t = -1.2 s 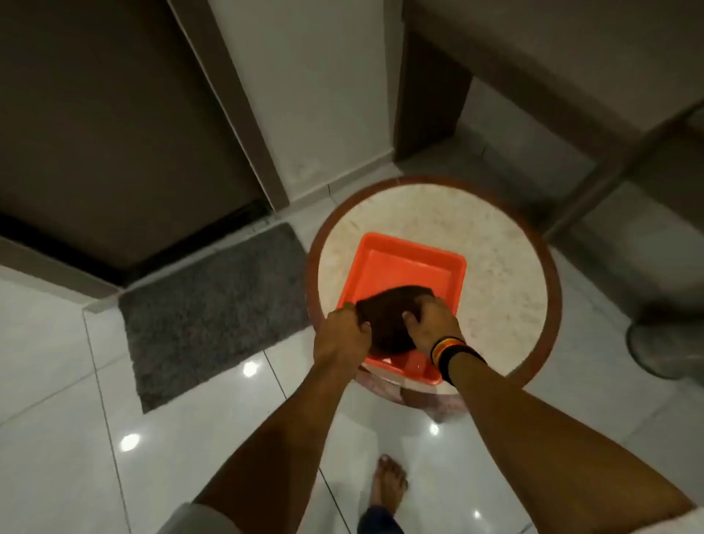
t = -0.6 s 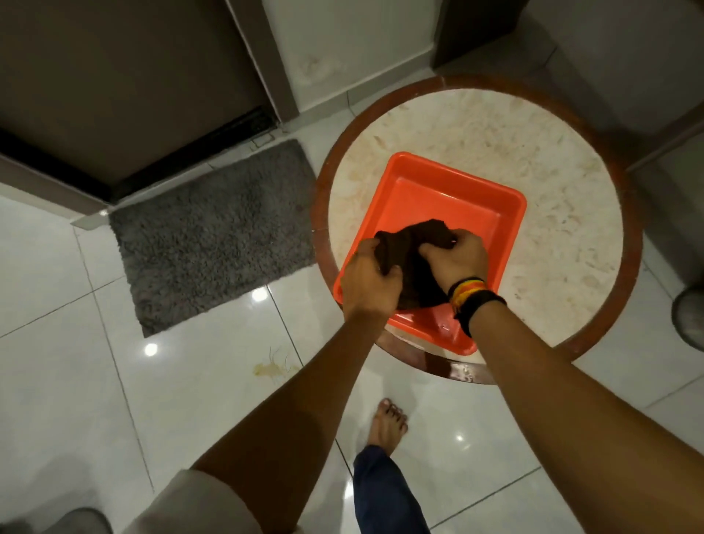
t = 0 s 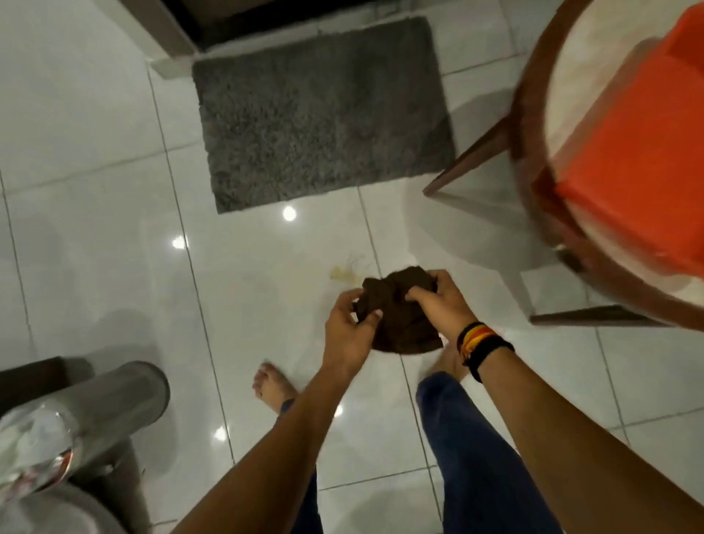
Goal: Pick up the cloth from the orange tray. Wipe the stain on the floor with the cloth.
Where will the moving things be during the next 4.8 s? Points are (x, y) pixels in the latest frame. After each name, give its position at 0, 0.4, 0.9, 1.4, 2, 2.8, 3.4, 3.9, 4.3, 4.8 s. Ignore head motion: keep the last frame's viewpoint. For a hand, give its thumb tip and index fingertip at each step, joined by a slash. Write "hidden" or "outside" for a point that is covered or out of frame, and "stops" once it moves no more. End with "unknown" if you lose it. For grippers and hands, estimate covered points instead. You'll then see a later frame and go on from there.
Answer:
dark brown cloth: (400, 310) (365, 342) (374, 303) (372, 273) (369, 297) (312, 273) (289, 244) (276, 267) (307, 318) (345, 291)
left hand: (377, 313)/(368, 294) (346, 347)/(339, 335) (327, 318)/(291, 278) (321, 324)/(291, 275) (321, 324)/(289, 277) (279, 303)/(232, 283) (279, 306)/(231, 284) (280, 305)/(230, 284) (280, 312)/(244, 297) (325, 283)/(329, 290)
right hand: (407, 295)/(415, 280) (371, 331)/(381, 324) (355, 289)/(390, 288) (357, 275)/(374, 256) (355, 293)/(377, 282) (298, 286)/(301, 263) (280, 258)/(276, 237) (264, 283)/(263, 260) (312, 316)/(328, 296) (343, 284)/(345, 276)

